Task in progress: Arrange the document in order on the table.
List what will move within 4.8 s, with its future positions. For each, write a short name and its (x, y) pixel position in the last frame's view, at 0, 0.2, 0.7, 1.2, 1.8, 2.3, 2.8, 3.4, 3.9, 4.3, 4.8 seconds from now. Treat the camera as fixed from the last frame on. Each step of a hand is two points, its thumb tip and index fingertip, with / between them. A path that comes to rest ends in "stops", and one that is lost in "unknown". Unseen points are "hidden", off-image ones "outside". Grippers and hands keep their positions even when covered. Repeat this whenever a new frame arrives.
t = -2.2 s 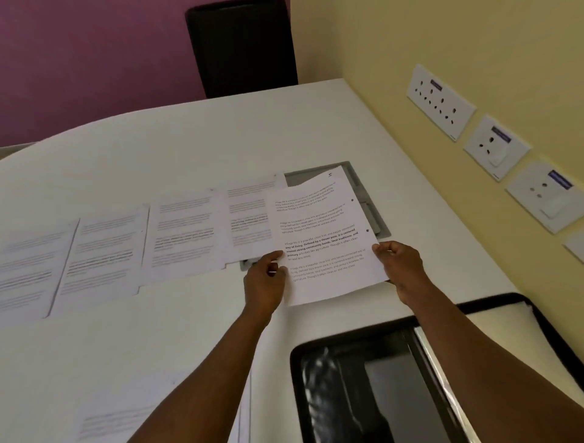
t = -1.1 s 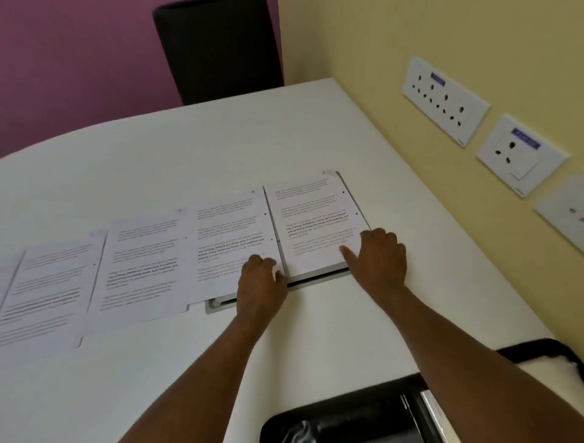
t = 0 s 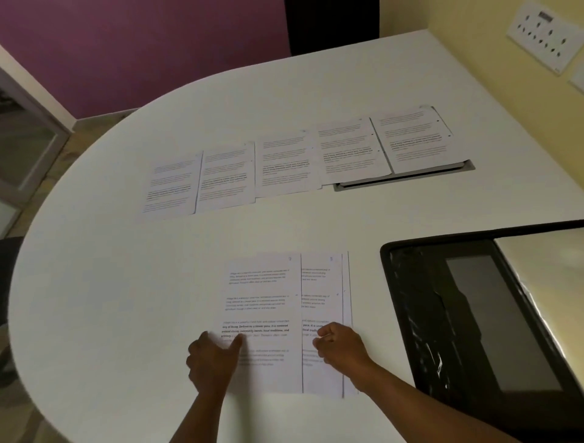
printed sheet of paper: (321, 306) (321, 306) (321, 306) (318, 308) (296, 304) (299, 304) (299, 304) (295, 300) (298, 298) (304, 297) (304, 299)
printed sheet of paper: hidden hidden hidden hidden (321, 316) (302, 309) (304, 304) (302, 301) (306, 299) stops
printed sheet of paper: hidden hidden hidden hidden (329, 312) (329, 312) (324, 322) (314, 310) (317, 312) (318, 316) (317, 308)
left hand: (243, 337)/(210, 338) (241, 342)/(209, 339) (268, 336)/(256, 320) (325, 336)/(302, 318) (288, 329)/(287, 333) (307, 324)/(293, 306) (296, 327)/(294, 332) (315, 324)/(308, 326) (317, 315)/(313, 323) (319, 322)/(318, 337) (321, 327)/(316, 329)
right hand: (313, 342)/(316, 336) (302, 344)/(306, 336) (307, 332)/(304, 332) (331, 327)/(334, 320) (335, 341)/(346, 328) (308, 324)/(298, 327) (337, 340)/(349, 322) (320, 333)/(325, 342) (316, 336)/(324, 340) (335, 330)/(335, 340) (339, 332)/(339, 341)

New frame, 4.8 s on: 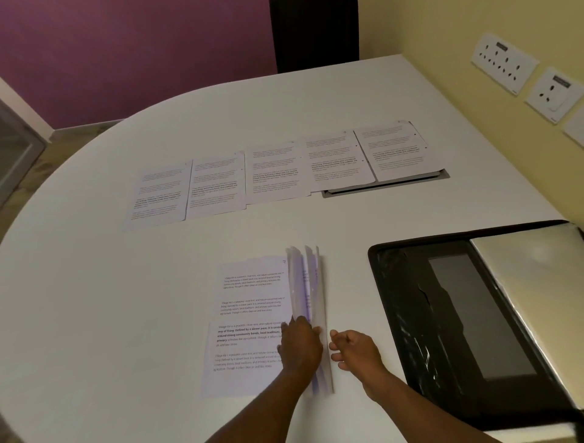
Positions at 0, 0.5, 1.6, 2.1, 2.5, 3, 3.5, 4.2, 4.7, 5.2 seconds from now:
printed sheet of paper: (322, 315) (326, 310) (328, 308) (385, 250) (430, 220) (458, 172) (451, 145) (453, 138) (456, 142) (456, 142)
printed sheet of paper: (297, 301) (302, 301) (288, 293) (310, 292) (299, 307) stops
printed sheet of paper: (303, 301) (313, 291) (291, 293) hidden hidden hidden hidden hidden hidden hidden
printed sheet of paper: (314, 301) (323, 295) (289, 295) hidden hidden hidden hidden hidden hidden hidden
left hand: (315, 326)/(310, 328) (321, 318)/(318, 330) (294, 324)/(293, 324) (360, 327)/(340, 323) (378, 241)/(367, 235) (425, 178)/(426, 168) (434, 143)/(432, 140) (450, 153)/(438, 148) (434, 197)/(424, 194) (321, 297)/(315, 287)
right hand: (333, 330)/(333, 339) (330, 308)/(334, 320) (350, 303)/(356, 318) (429, 245)/(426, 254) (483, 214)/(477, 222) (500, 159)/(498, 165) (483, 133)/(491, 124) (465, 150)/(475, 140) (444, 190)/(450, 180) (377, 284)/(377, 277)

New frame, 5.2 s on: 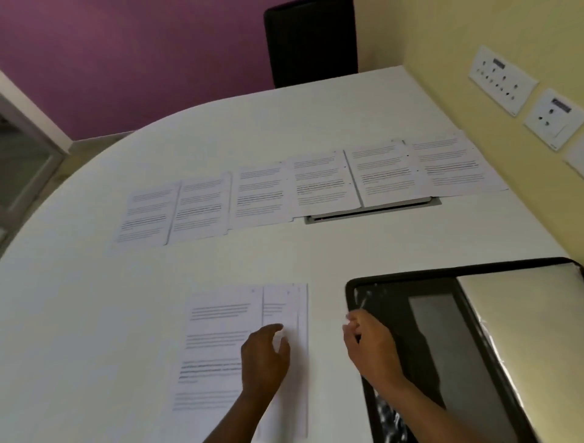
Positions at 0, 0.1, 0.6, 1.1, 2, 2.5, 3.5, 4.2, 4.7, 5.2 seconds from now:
printed sheet of paper: (219, 361) (219, 361) (215, 364) (195, 343) (123, 312) (121, 310) (117, 305) stops
printed sheet of paper: (283, 324) (283, 324) (283, 324) (283, 324) (283, 324) (283, 324) (255, 358) (272, 355) (266, 336) (266, 340)
printed sheet of paper: hidden hidden hidden hidden hidden hidden hidden (271, 360) (264, 338) (313, 335)
left hand: (285, 340)/(282, 327) (249, 360)/(239, 345) (191, 397)/(163, 394) (148, 370)/(148, 374) (76, 337)/(69, 336) (128, 328)/(107, 325) (217, 385)/(201, 372) (235, 373)/(226, 367) (220, 339)/(210, 352) (221, 336)/(227, 349)
right hand: (344, 330)/(345, 322) (321, 352)/(322, 346) (250, 387)/(260, 382) (226, 364)/(228, 370) (142, 316)/(147, 327) (141, 331)/(152, 313) (275, 380)/(294, 364) (304, 374)/(307, 385) (302, 334)/(302, 342) (320, 346)/(322, 359)

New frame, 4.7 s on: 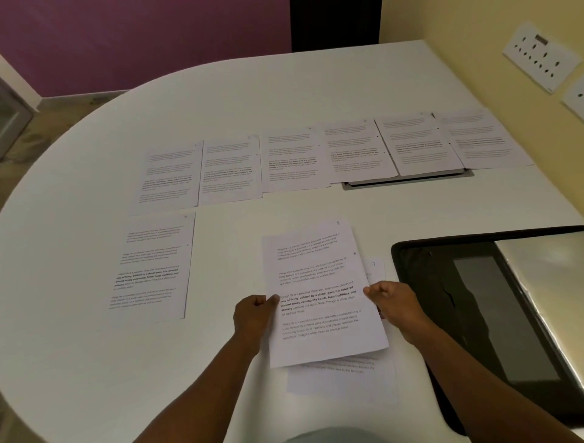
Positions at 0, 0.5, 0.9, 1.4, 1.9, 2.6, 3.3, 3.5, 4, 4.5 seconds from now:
printed sheet of paper: (319, 294) (318, 298) (265, 283) (237, 264) (237, 259) (232, 256) stops
printed sheet of paper: (325, 294) (368, 294) (347, 289) (344, 275) (349, 250) (413, 228) (431, 226) (424, 222) (398, 222) (397, 222)
printed sheet of paper: (342, 370) (342, 370) (342, 370) (342, 370) (342, 370) (349, 311) (347, 292) (336, 260) (322, 239) (325, 234)
left hand: (277, 297)/(268, 309) (277, 294)/(284, 306) (225, 280)/(230, 279) (201, 263)/(197, 259) (258, 269)/(240, 250) (350, 339)/(334, 298) (314, 295)/(309, 298) (302, 263)/(299, 268) (299, 238)/(284, 237) (326, 257)/(304, 245)
right hand: (365, 289)/(364, 297) (376, 302)/(379, 313) (386, 294)/(387, 299) (388, 273)/(387, 276) (394, 254)/(393, 256) (460, 248)/(458, 250) (482, 240)/(479, 243) (473, 231)/(469, 233) (444, 221)/(442, 227) (448, 231)/(453, 231)

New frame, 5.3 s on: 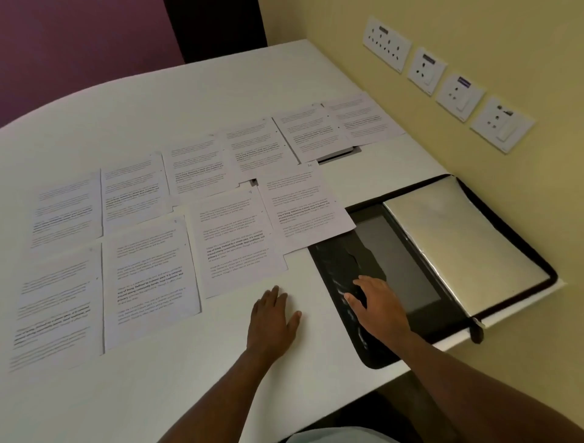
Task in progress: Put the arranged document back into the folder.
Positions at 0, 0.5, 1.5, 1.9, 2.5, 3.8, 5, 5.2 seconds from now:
black zip folder with plastic sleeves: (422, 262) (422, 262) (422, 262) (422, 262) (433, 272) (471, 338) (298, 313) (301, 316)
left hand: (298, 309)/(284, 288) (348, 316)/(331, 302) (362, 325)/(351, 317) (359, 327)/(344, 310) (370, 350)/(356, 328) (346, 394)/(336, 359) (180, 416)/(174, 386) (189, 405)/(183, 381)
right hand: (347, 294)/(354, 280) (441, 289)/(448, 284) (533, 289)/(554, 279) (543, 274)/(543, 284) (580, 272)/(565, 270) outside (444, 327)/(431, 317) (437, 323)/(426, 320)

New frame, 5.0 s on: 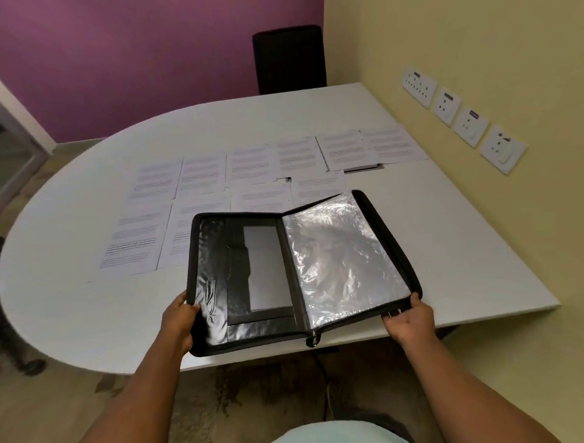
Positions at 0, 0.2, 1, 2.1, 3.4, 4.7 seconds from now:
printed sheet of paper: (153, 182) (153, 182) (153, 182) (153, 182) (153, 182) (205, 177)
black zip folder with plastic sleeves: (297, 272) (299, 275) (297, 275) (302, 319) stops
left hand: (195, 311)/(196, 293) (203, 306)/(202, 292) (253, 296)/(240, 288) (274, 278)/(263, 259) (144, 192)/(128, 194) (177, 187)/(176, 185)
right hand: (410, 295)/(401, 287) (407, 295)/(398, 290) (351, 270)/(358, 257) (309, 265)/(315, 243) (189, 178)/(189, 184) (224, 176)/(226, 178)

